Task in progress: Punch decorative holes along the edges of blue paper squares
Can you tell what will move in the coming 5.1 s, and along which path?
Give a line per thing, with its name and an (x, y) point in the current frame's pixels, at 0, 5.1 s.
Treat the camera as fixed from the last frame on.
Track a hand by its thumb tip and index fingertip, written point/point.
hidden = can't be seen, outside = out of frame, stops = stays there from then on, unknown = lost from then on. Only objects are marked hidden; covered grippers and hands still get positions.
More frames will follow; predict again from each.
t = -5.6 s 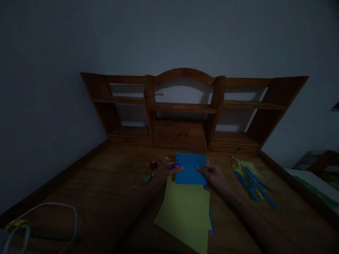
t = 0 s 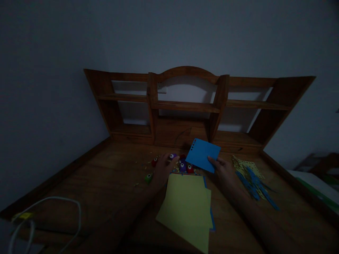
left hand: (177, 158)/(176, 158) (182, 163)/(179, 155)

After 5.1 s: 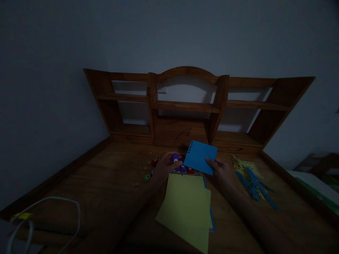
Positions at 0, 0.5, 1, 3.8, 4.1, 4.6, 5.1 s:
purple craft punch: (176, 159) (176, 158) (176, 160) (179, 163) stops
left hand: (181, 163)/(179, 155) (181, 163)/(179, 155) (181, 163)/(178, 160) (183, 163)/(184, 164) (185, 166)/(185, 167) (185, 165)/(185, 166) (185, 167)/(183, 163)

